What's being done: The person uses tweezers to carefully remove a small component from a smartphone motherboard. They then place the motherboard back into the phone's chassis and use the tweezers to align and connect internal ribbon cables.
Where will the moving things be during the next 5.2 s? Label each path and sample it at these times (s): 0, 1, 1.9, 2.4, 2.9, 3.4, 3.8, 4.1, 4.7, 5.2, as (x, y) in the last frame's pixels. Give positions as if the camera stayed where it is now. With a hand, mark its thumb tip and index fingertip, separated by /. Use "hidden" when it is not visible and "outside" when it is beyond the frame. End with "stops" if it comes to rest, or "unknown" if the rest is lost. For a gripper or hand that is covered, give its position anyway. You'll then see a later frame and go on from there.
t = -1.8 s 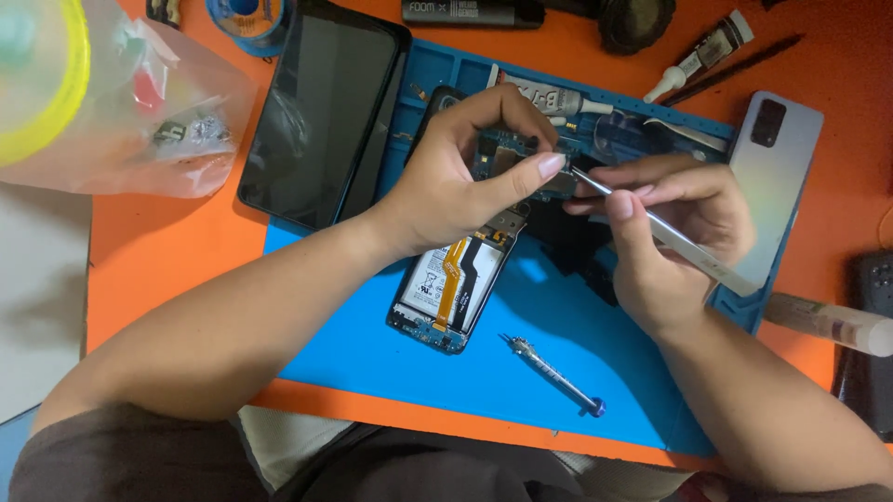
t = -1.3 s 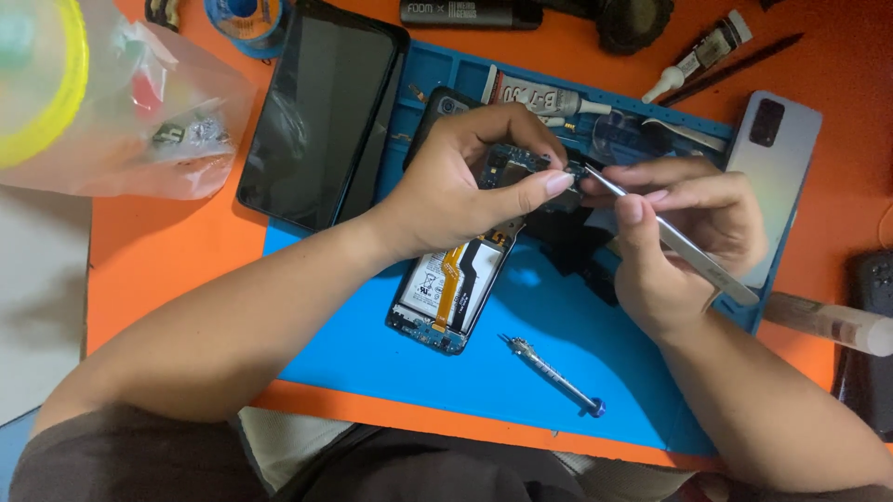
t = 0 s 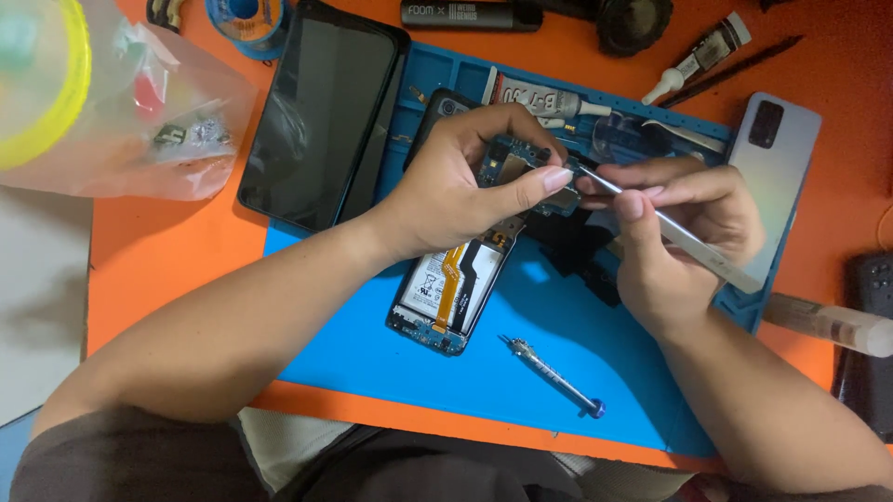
smartphone motherboard: (530, 176) (526, 229) (471, 170) (511, 196) (553, 248) (587, 221) (604, 218) (612, 181) (584, 227) (601, 223)
silver metal tweezers: (670, 229) (768, 414) (554, 309) (533, 367) (623, 446) stops
open phone chassis with battery and ribbon cables: (453, 276) (453, 276) (453, 276) (453, 276) (453, 276) (481, 265) (487, 223) (498, 234) (501, 246) (503, 241)
left hand: (559, 175)/(559, 162) (549, 229)/(542, 208) (493, 164)/(498, 137) (526, 192)/(522, 146) (560, 271)/(592, 243) (508, 301)/(477, 168) (522, 276)/(478, 131) (560, 268)/(517, 147) (547, 208)/(545, 148) (536, 217)/(541, 147)
right hand: (626, 196)/(648, 192) (706, 296)/(637, 261) (557, 270)/(556, 253) (533, 309)/(531, 307) (552, 254)/(569, 230) (576, 224)/(592, 209) (619, 218)/(625, 215) (626, 207)/(644, 185) (623, 232)/(625, 221) (635, 229)/(637, 221)

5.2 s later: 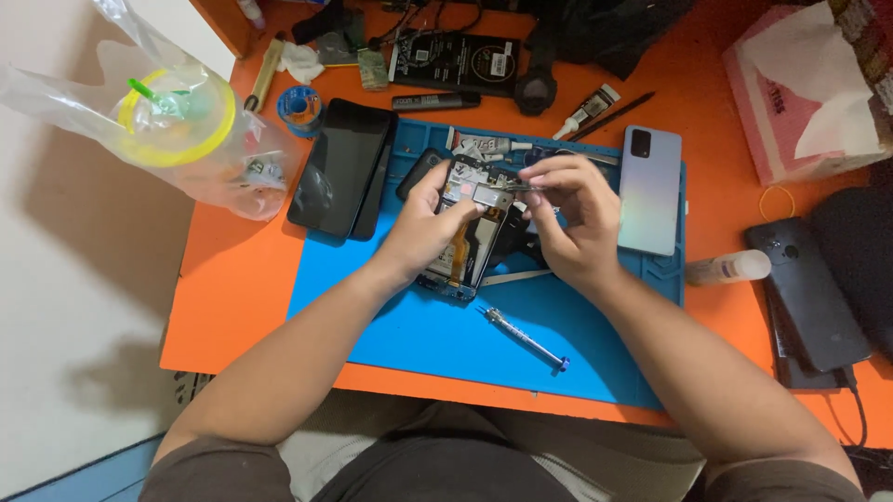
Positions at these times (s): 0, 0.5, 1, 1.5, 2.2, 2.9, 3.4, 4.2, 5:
smartphone motherboard: (513, 187) (496, 179) (491, 190) (489, 188) (492, 189) (487, 193) stops
left hand: (482, 203)/(481, 161) (490, 214)/(485, 163) (480, 202)/(492, 166) (474, 197)/(487, 159) (511, 266)/(491, 164) (498, 225)/(493, 175) (475, 194)/(498, 163) (496, 215)/(499, 166) (467, 208)/(486, 165)
right hand: (536, 188)/(534, 181) (520, 196)/(528, 169) (523, 191)/(518, 181) (522, 190)/(516, 179) (529, 186)/(524, 172) (521, 190)/(516, 178) (521, 189)/(517, 173) (523, 192)/(519, 185) (530, 189)/(544, 191)

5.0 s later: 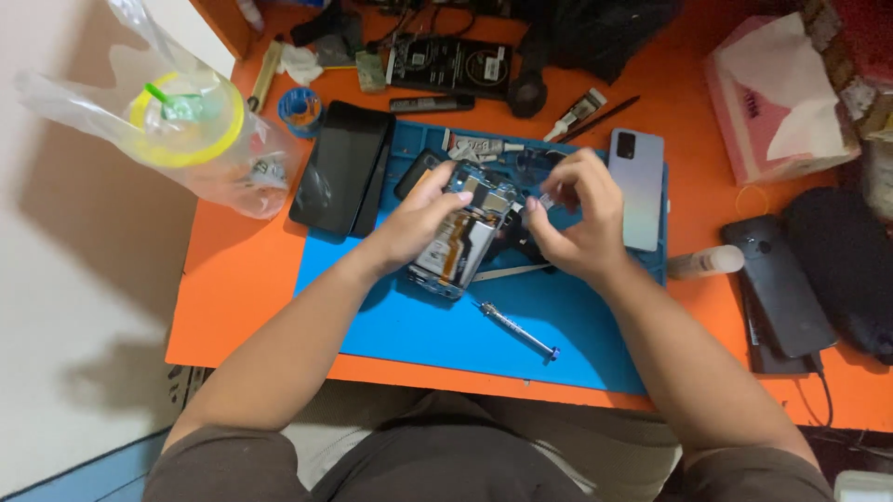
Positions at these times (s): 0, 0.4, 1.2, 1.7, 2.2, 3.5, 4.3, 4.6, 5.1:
smartphone motherboard: (486, 194) (461, 191) (485, 233) (484, 241) (481, 241) (485, 242) (430, 151) (381, 120) (471, 185)
silver metal tweezers: (512, 271) (508, 272) (554, 181) (541, 181) (538, 183) (540, 193) (522, 198) (475, 234) (510, 251)
open phone chassis with battery and ribbon cables: (462, 233) (434, 221) (458, 237) (457, 246) (456, 245) (459, 246) (434, 200) (401, 169) (464, 223)
left hand: (470, 208)/(487, 168) (454, 180)/(457, 166) (477, 265)/(484, 193) (473, 274)/(483, 202) (468, 273)/(480, 204) (477, 275)/(485, 208) (422, 154)/(434, 145) (375, 128)/(385, 116) (468, 189)/(482, 176)
right hand: (529, 192)/(541, 193) (541, 276)/(528, 256) (517, 197)/(539, 178) (510, 203)/(525, 190) (510, 205)/(520, 192) (502, 212)/(517, 200) (536, 205)/(523, 205) (475, 238)/(476, 233) (527, 202)/(510, 187)

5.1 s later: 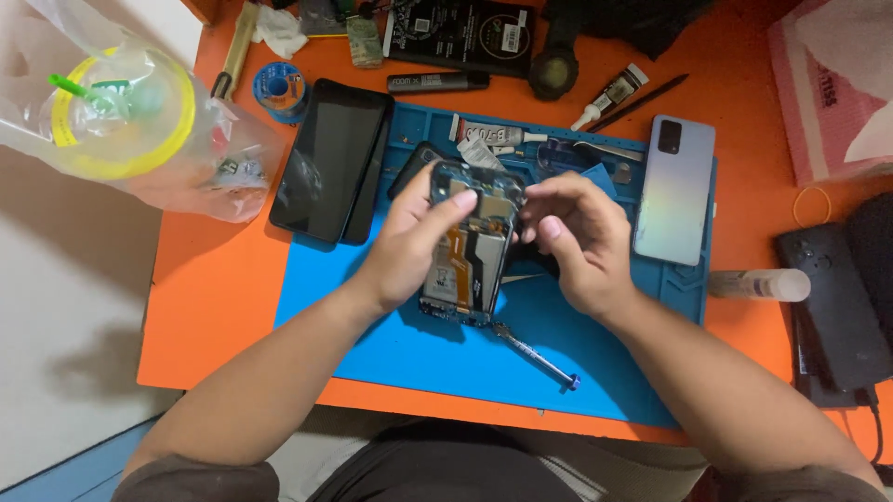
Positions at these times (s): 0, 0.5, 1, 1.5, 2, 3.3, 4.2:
smartphone motherboard: (479, 197) (497, 221) (488, 209) (500, 220) (496, 213) (505, 223) (501, 220)
open phone chassis with battery and ribbon cables: (469, 244) (483, 258) (483, 252) (495, 257) stops
left hand: (475, 204)/(493, 184) (492, 220)/(506, 211) (487, 211)/(507, 200) (487, 216)/(517, 198) (485, 218)/(514, 195) (489, 221)/(519, 206) (487, 221)/(517, 206)
right hand: (547, 217)/(527, 195) (524, 229)/(521, 235) (511, 236)/(510, 212) (506, 247)/(517, 214) (504, 249)/(514, 213) (508, 247)/(525, 212) (503, 254)/(518, 213)

